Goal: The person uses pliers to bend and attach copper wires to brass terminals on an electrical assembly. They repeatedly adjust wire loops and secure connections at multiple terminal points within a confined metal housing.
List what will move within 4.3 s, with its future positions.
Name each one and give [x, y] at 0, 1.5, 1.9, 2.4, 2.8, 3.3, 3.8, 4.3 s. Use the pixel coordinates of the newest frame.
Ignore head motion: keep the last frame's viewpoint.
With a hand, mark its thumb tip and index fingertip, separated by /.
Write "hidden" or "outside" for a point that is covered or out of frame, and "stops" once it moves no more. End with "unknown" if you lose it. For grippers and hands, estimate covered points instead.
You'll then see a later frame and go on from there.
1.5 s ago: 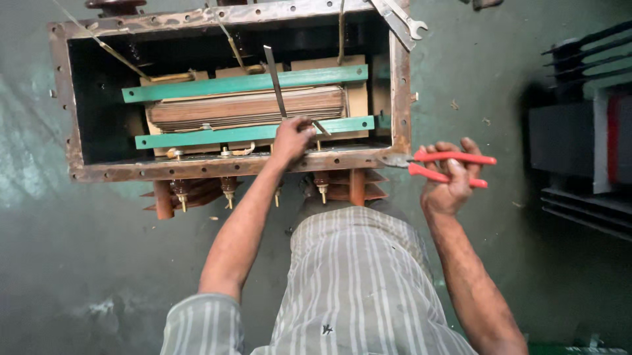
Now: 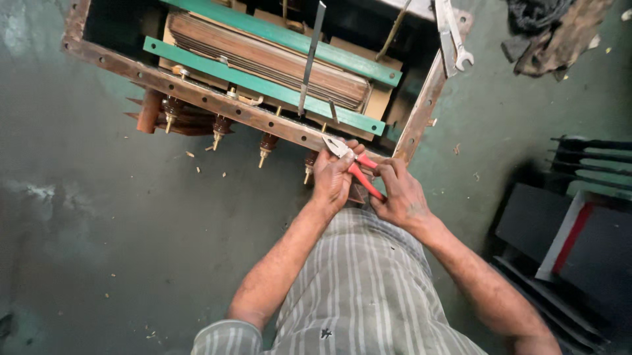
red-handled pliers: [352, 163] [377, 103] [381, 102] [379, 105] stops
left hand: [348, 153]/[342, 141] [392, 114]/[380, 97] [393, 116]/[385, 102] [393, 117]/[385, 101] [384, 84]/[383, 79] [376, 75]/[376, 84] stops
right hand: [374, 197]/[376, 172] [398, 139]/[390, 119] [405, 138]/[392, 118] [403, 136]/[388, 118] [397, 126]/[393, 116] [409, 135]/[414, 86] [403, 128]/[410, 87] [411, 113]/[416, 103]

